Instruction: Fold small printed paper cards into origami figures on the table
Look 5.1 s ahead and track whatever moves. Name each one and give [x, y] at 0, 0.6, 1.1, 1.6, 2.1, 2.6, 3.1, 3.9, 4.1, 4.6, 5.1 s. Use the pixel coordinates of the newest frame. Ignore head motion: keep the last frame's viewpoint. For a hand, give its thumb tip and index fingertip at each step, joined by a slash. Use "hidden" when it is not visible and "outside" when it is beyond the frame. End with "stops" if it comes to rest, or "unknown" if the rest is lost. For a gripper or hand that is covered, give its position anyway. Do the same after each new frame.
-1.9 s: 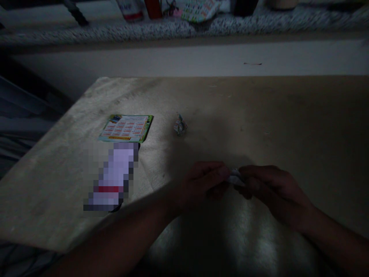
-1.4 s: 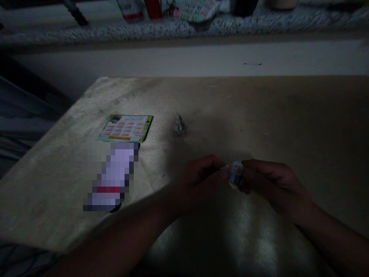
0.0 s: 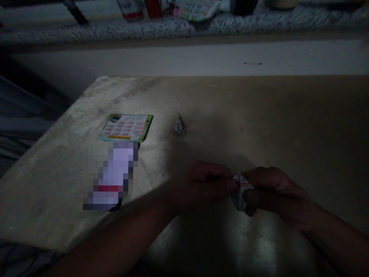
printed paper origami figure: [240, 191] [240, 189] [237, 177] [235, 174] [234, 185] [237, 185] [234, 198] [243, 167] [251, 171] [252, 181] [239, 178]
left hand: [246, 188]/[236, 198] [242, 184]/[234, 194] [237, 181]/[232, 177] [231, 179]/[231, 176] [235, 179]/[230, 186] [234, 179]/[231, 181] [235, 188]/[229, 195] [223, 175]/[220, 176] [236, 189]/[234, 194] [256, 210]/[242, 203] [238, 181]/[229, 190]
right hand: [244, 197]/[247, 213] [243, 191]/[242, 203] [240, 177]/[238, 190] [242, 169]/[244, 189] [236, 179]/[248, 197] [238, 177]/[248, 193] [232, 189]/[248, 203] [263, 152]/[256, 160] [266, 148]/[260, 159] [259, 157]/[254, 162] [249, 169]/[245, 180]

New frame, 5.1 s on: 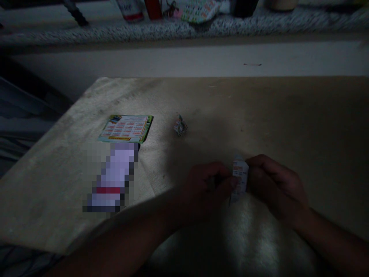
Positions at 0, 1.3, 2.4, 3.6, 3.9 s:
printed paper origami figure: [239, 178] [240, 201] [234, 208] [232, 168] [235, 171]
left hand: [238, 182]/[229, 190] [242, 194]/[228, 204] [246, 194]/[248, 211] [235, 177]/[229, 179] [239, 178]/[233, 182]
right hand: [250, 170]/[245, 181] [240, 200]/[248, 216] [241, 192]/[249, 212] [238, 176]/[238, 189] [237, 181]/[239, 195]

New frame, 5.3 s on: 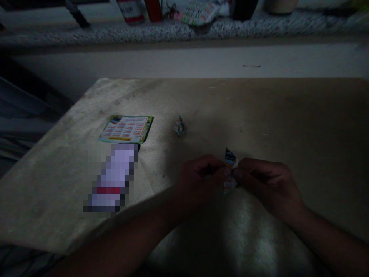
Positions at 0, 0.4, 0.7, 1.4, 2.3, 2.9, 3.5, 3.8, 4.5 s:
printed paper origami figure: [230, 171] [229, 172] [231, 174] [231, 181] [233, 208] [231, 181] [228, 169] [229, 169] [226, 171]
left hand: [232, 171]/[228, 173] [232, 170]/[229, 171] [232, 171]/[229, 173] [232, 172]/[229, 176] [231, 178]/[220, 194] [224, 164]/[226, 182] [234, 170]/[231, 174] [225, 163]/[228, 175] [223, 173]/[226, 175]
right hand: [232, 174]/[233, 181] [231, 175]/[232, 175] [233, 176]/[233, 174] [233, 173]/[233, 176] [233, 186]/[240, 200] [238, 170]/[237, 181] [228, 180]/[229, 170] [234, 171]/[229, 171] [235, 170]/[237, 180]

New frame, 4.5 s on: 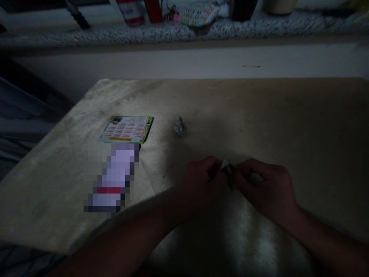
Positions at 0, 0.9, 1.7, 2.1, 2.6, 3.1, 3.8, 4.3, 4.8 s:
printed paper origami figure: [227, 171] [227, 168] [230, 168] [231, 168] [230, 159] [201, 125] [195, 128] stops
green printed calendar card: [127, 130] [127, 130] [127, 130] [127, 130] [127, 130] [127, 130] [127, 130] [122, 129] [138, 111]
left hand: [223, 173]/[226, 175] [226, 165]/[234, 160] [231, 171]/[237, 168] [232, 169]/[235, 171] [218, 156]/[214, 163] [208, 163]/[197, 169] [145, 133]/[135, 126] [145, 129]/[139, 125] [136, 117]/[131, 124]
right hand: [235, 170]/[237, 180] [233, 177]/[231, 166] [229, 176]/[230, 171] [229, 175]/[231, 173] [228, 164]/[225, 163] [197, 127]/[197, 127] [200, 128]/[200, 120] [211, 143]/[209, 133] [208, 158]/[207, 151]

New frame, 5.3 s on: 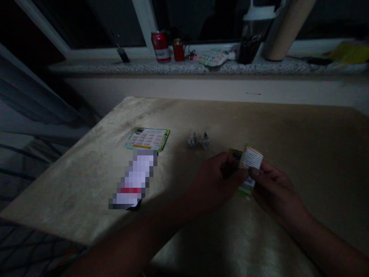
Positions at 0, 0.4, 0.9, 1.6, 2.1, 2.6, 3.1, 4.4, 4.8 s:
green printed calendar card: [246, 171] [243, 177] [243, 184] [243, 186] [243, 186] [243, 188] [242, 187] [239, 186] [237, 186]
left hand: [249, 173]/[238, 175] [235, 168]/[229, 169] [234, 173]/[231, 173] [233, 172]/[231, 175] [232, 172]/[232, 174] [232, 172]/[231, 175] [232, 172]/[231, 175] [230, 171]/[228, 175] [230, 171]/[227, 174]
right hand: [249, 168]/[243, 159] [244, 177]/[240, 165] [247, 175]/[242, 170] [245, 176]/[241, 170] [246, 176]/[242, 170] [248, 173]/[242, 171] [248, 174]/[242, 174] [248, 172]/[250, 182] [248, 172]/[247, 180]

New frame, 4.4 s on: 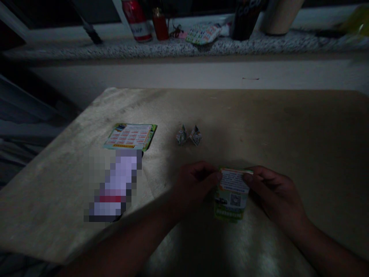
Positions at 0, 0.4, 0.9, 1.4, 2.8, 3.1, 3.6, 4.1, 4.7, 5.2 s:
green printed calendar card: [232, 193] [231, 193] [230, 192] [229, 192] [228, 189] stops
left hand: [223, 174]/[221, 178] [223, 174]/[220, 177] [222, 173]/[219, 177] [219, 169]/[216, 174] [217, 168]/[215, 172] stops

